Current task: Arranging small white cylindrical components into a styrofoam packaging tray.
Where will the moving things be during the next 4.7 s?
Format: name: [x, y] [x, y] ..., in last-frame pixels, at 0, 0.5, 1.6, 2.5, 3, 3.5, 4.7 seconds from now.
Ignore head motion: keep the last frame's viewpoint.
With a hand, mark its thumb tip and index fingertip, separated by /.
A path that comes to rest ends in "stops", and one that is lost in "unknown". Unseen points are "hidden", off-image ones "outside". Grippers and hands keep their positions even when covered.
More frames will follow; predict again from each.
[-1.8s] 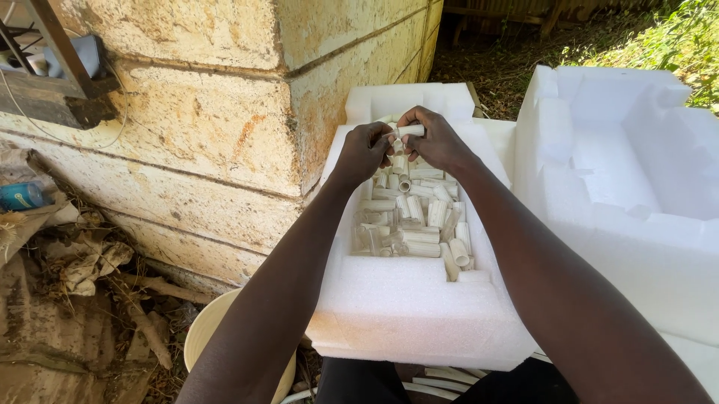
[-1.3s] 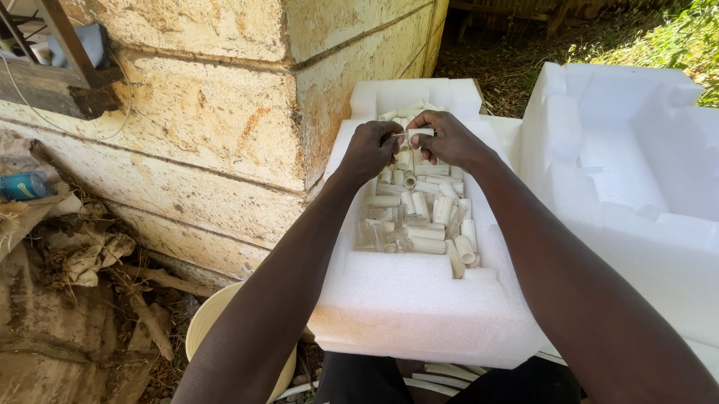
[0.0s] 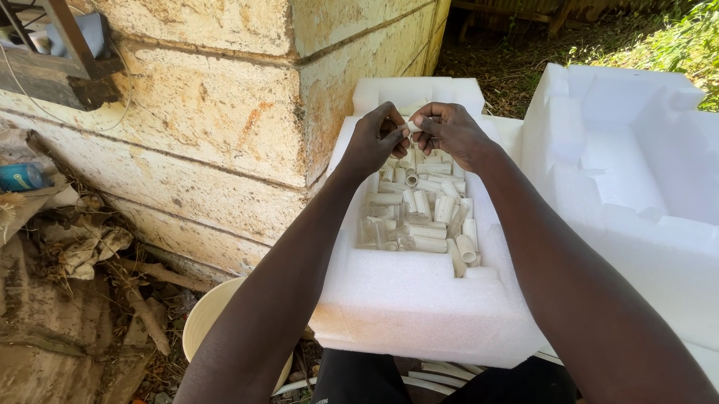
short white plastic tube: [412, 128] [406, 127] [366, 110] [369, 114] [367, 114] [383, 119] [382, 125]
short white plastic tube: hidden hidden hidden [388, 211] [388, 211] [396, 190] [415, 117]
left hand: [407, 130]/[406, 127] [405, 121]/[403, 112] [364, 108]/[374, 110] [368, 108]/[378, 112] [368, 107]/[377, 112] [375, 99]/[387, 106] [384, 109]/[385, 108]
right hand: [413, 119]/[411, 123] [407, 121]/[400, 126] [394, 180]/[389, 183] [395, 178]/[392, 170] [385, 206]/[388, 201] [388, 178]/[392, 172] [431, 119]/[423, 114]

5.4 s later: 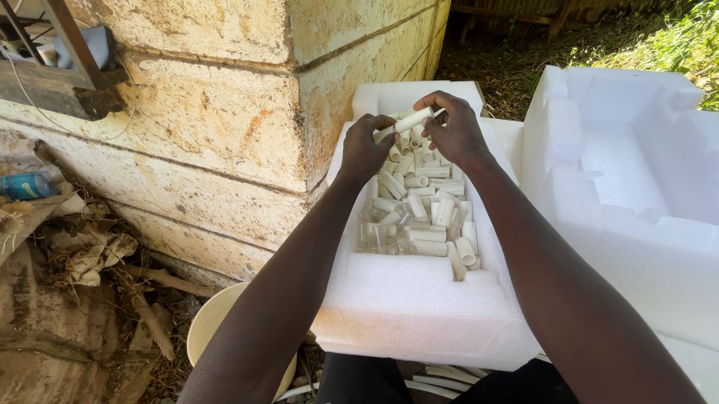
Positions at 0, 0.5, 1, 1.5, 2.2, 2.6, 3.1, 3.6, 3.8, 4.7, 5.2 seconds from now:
short white plastic tube: [383, 134] [390, 137] [393, 136] [591, 100] hidden hidden hidden hidden [575, 163] stops
short white plastic tube: [413, 119] [418, 135] [404, 141] [591, 69] hidden hidden hidden hidden hidden hidden hidden
left hand: [396, 135]/[396, 124] [394, 145]/[397, 126] [391, 149]/[394, 114] [387, 146]/[391, 137] [391, 149]/[397, 142] [359, 136]/[378, 127] [348, 127]/[356, 116] [350, 127]/[359, 117] [348, 127]/[359, 117] [376, 150]/[382, 143] [381, 168]/[386, 153]
right hand: [430, 121]/[417, 111] [413, 142]/[409, 130] [402, 144]/[402, 140] [586, 77]/[598, 85] [594, 142]/[595, 148] [462, 86]/[464, 89] [371, 184]/[371, 183] [363, 210]/[357, 205] [364, 209]/[355, 209] [408, 142]/[406, 143] [403, 132]/[398, 137]

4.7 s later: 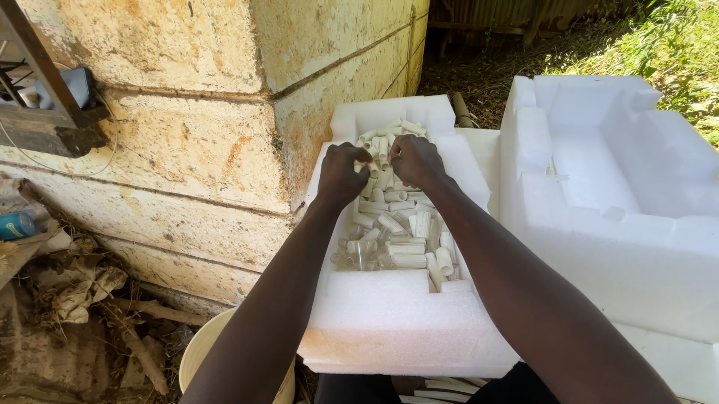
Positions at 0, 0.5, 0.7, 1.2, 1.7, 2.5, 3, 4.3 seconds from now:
small clear plastic tube: hidden hidden [389, 149] [384, 145] [383, 153] [380, 156] [379, 158] [375, 157]
left hand: [365, 168]/[370, 161] [372, 185]/[375, 171] [372, 172]/[377, 158] [367, 165]/[366, 129] [366, 168]/[371, 148] [362, 166]/[370, 151] stops
right hand: [396, 158]/[393, 160] [389, 151]/[385, 155] [385, 150]/[380, 147] [384, 154]/[377, 143] [388, 156]/[377, 150] [382, 154]/[374, 153] stops

